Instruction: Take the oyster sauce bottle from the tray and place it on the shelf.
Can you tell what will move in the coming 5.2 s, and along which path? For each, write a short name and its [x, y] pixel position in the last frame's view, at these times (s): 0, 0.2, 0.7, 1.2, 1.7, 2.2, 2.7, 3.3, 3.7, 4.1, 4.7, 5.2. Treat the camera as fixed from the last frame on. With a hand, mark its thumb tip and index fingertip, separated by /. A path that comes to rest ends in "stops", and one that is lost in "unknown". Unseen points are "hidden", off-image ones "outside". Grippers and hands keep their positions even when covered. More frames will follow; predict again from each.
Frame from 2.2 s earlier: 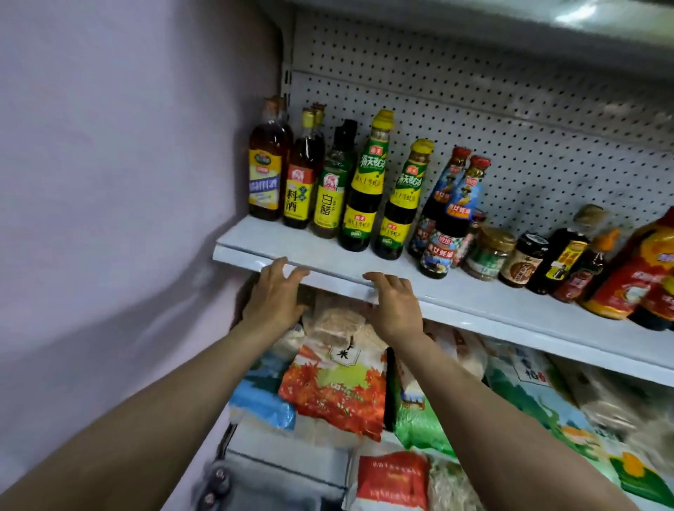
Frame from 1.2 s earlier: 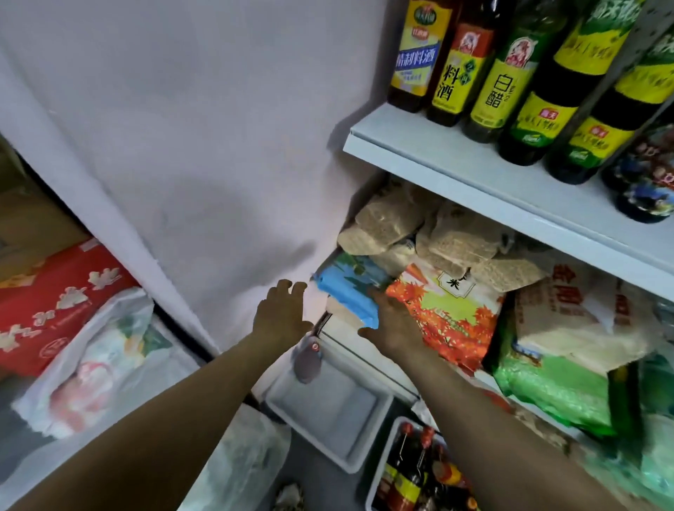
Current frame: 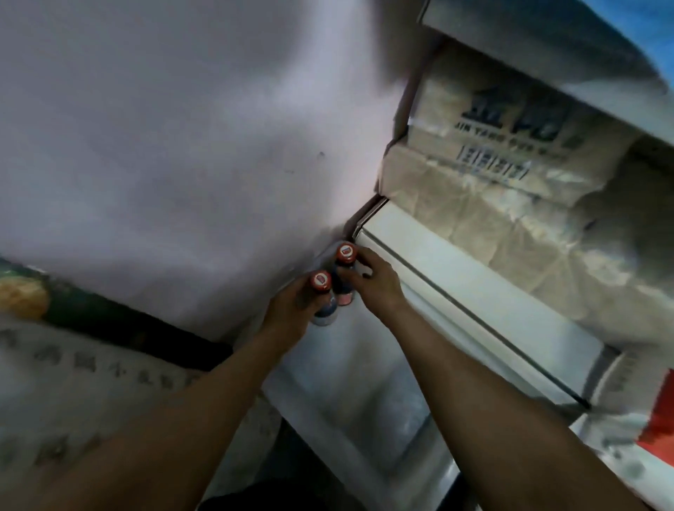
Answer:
red-capped oyster sauce bottle with blue label: [323, 300] [323, 301] [330, 313] hidden hidden hidden hidden hidden hidden hidden hidden hidden
red-capped oyster sauce bottle with blue label: [344, 274] [345, 275] [375, 297] hidden hidden hidden hidden hidden hidden hidden hidden hidden
left hand: [325, 299]/[323, 277] [327, 300]/[329, 275] [333, 274]/[335, 262] unknown
right hand: [340, 273]/[344, 248] [338, 267]/[342, 245] [377, 282]/[378, 264] unknown

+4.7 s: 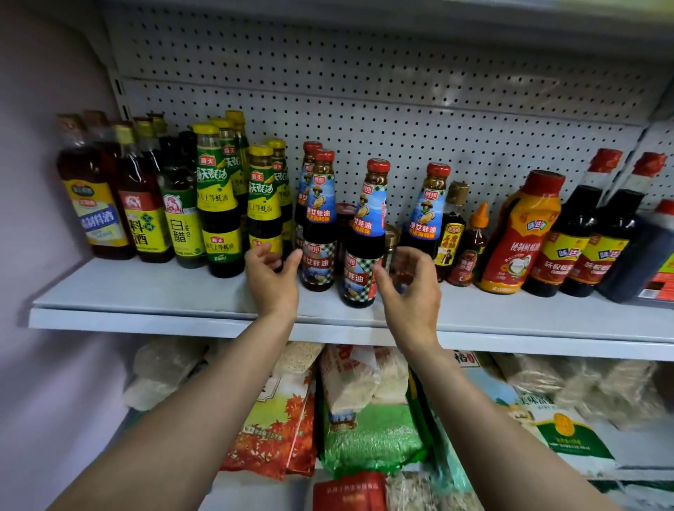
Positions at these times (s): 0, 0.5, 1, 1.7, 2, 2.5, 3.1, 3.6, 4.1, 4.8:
red-capped oyster sauce bottle with blue label: [365, 237] [367, 236] [368, 236] [332, 240] [322, 239] [306, 234] [298, 231] stops
left hand: [298, 251]/[271, 246] [277, 263]/[255, 255] [275, 257]/[256, 257] [288, 262]/[275, 252] [318, 278]/[300, 245] [303, 272]/[291, 251] [292, 269]/[287, 248] [292, 265]/[288, 247] [292, 266]/[290, 249] [308, 245]/[287, 239]
right hand: [376, 266]/[397, 250] [351, 288]/[377, 268] [352, 288]/[376, 270] [327, 295]/[342, 273] [322, 295]/[334, 273] [307, 291]/[317, 271] [286, 285]/[306, 245] [289, 283]/[303, 254] [295, 284]/[308, 249] [402, 280]/[434, 263]

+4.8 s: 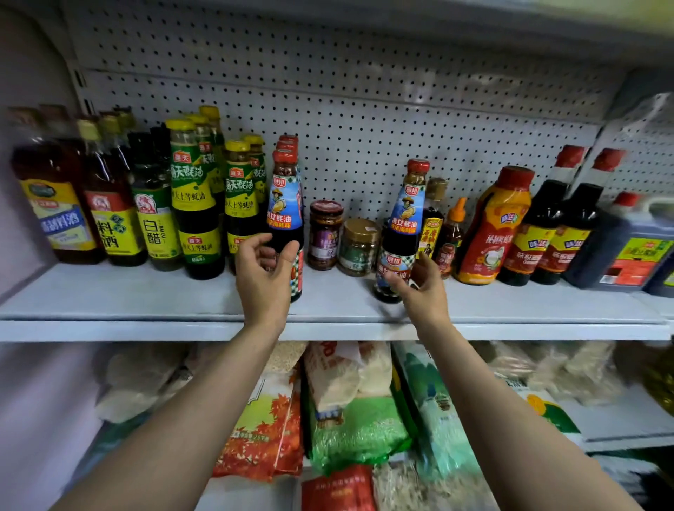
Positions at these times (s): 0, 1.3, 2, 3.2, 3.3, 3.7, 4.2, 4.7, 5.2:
red-capped oyster sauce bottle with blue label: [402, 234] [284, 249] [284, 239] [284, 217] [285, 216] [285, 216] [282, 212] [286, 213] [285, 218]
left hand: [292, 243]/[270, 237] [286, 201]/[288, 153] [285, 190]/[285, 158] [284, 173]/[288, 144] [283, 173]/[286, 143] [285, 169]/[287, 140] [273, 188]/[252, 153] [294, 242]/[269, 242] [285, 249]/[268, 253]
right hand: [385, 275]/[416, 258] [273, 308]/[299, 277] [273, 295]/[299, 269] [274, 266]/[296, 245] [274, 266]/[297, 246] [276, 263]/[298, 244] [293, 240]/[310, 228] [326, 172]/[333, 172] [309, 137]/[319, 138]

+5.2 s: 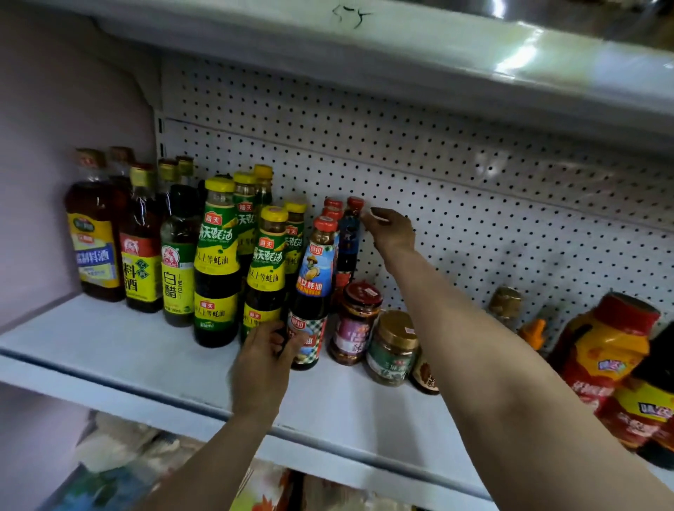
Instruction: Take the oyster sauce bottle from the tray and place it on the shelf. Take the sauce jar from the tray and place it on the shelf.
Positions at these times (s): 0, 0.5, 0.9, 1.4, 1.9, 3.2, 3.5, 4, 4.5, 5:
red-capped oyster sauce bottle with blue label: [350, 248] [350, 246] [345, 244] [341, 243] [342, 240] [336, 196] [336, 196] hidden hidden hidden
left hand: [303, 334]/[284, 332] [302, 339]/[287, 329] [302, 339]/[288, 330] [301, 339]/[287, 330] [303, 339]/[289, 329] [306, 335]/[281, 338] [309, 347]/[285, 334] outside outside outside
right hand: [360, 210]/[371, 211] [346, 200]/[353, 201] [339, 200]/[341, 197] [337, 196]/[336, 194] [337, 188]/[335, 195] [365, 218]/[383, 209] [376, 336]/[401, 298] outside outside outside

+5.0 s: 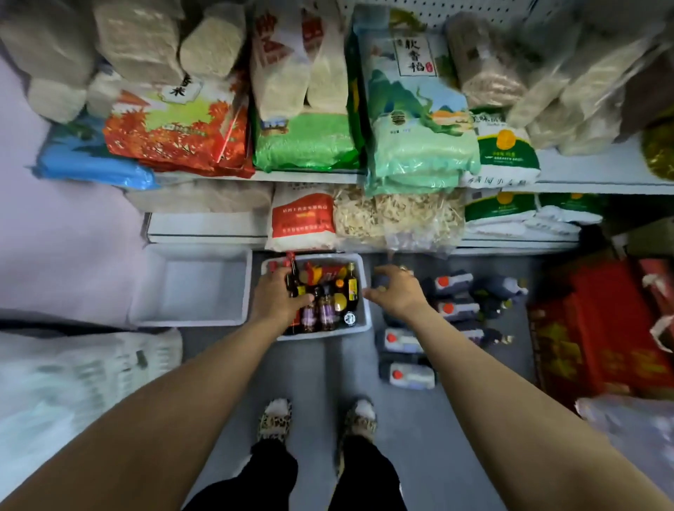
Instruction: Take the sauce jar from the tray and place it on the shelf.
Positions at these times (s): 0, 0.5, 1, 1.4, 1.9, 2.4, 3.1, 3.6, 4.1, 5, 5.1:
red-lidded sauce jar with purple label: [309, 313] [309, 313] [310, 310] [308, 315] [311, 315] [311, 314] [294, 237] outside outside outside outside
red-lidded sauce jar with purple label: [327, 309] [327, 309] [328, 313] [327, 312] [328, 312] [329, 309] [334, 231] outside outside outside outside
left hand: [314, 297]/[291, 271] [318, 318]/[299, 307] [318, 312]/[309, 310] [313, 310]/[309, 306] [315, 309]/[312, 305] [318, 310]/[316, 312] [295, 221]/[308, 233] outside outside outside outside
right hand: [359, 291]/[377, 272] [350, 308]/[360, 299] [325, 312]/[333, 305] [322, 312]/[329, 300] [326, 313]/[328, 304] [326, 316]/[329, 304] [331, 240]/[329, 226] outside outside outside outside

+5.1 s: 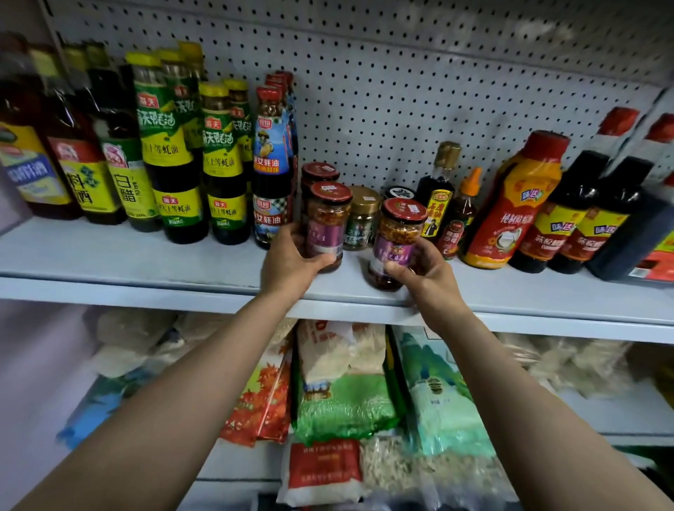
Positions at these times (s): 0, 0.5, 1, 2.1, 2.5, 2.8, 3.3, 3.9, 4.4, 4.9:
red-lidded sauce jar with purple label: [326, 227] [320, 222] [318, 219] [318, 171] stops
red-lidded sauce jar with purple label: [395, 244] [395, 245] [395, 245] [321, 240] [314, 230] [314, 223] [314, 215] [312, 212] [306, 212] [324, 232]
left hand: [341, 255]/[308, 229] [343, 254]/[305, 232] [332, 250]/[301, 232] [317, 225]/[313, 194] [313, 214]/[310, 185] [312, 209]/[308, 181] [314, 201]/[309, 176] [311, 199]/[307, 176] [312, 206]/[305, 168] [337, 377]/[316, 340]
right hand: [385, 268]/[399, 239] [387, 269]/[400, 238] [385, 268]/[401, 247] [320, 264]/[332, 242] [316, 254]/[330, 234] [315, 247]/[328, 232] [311, 240]/[324, 229] [312, 236]/[323, 223] [332, 243]/[352, 233] [401, 375]/[418, 327]

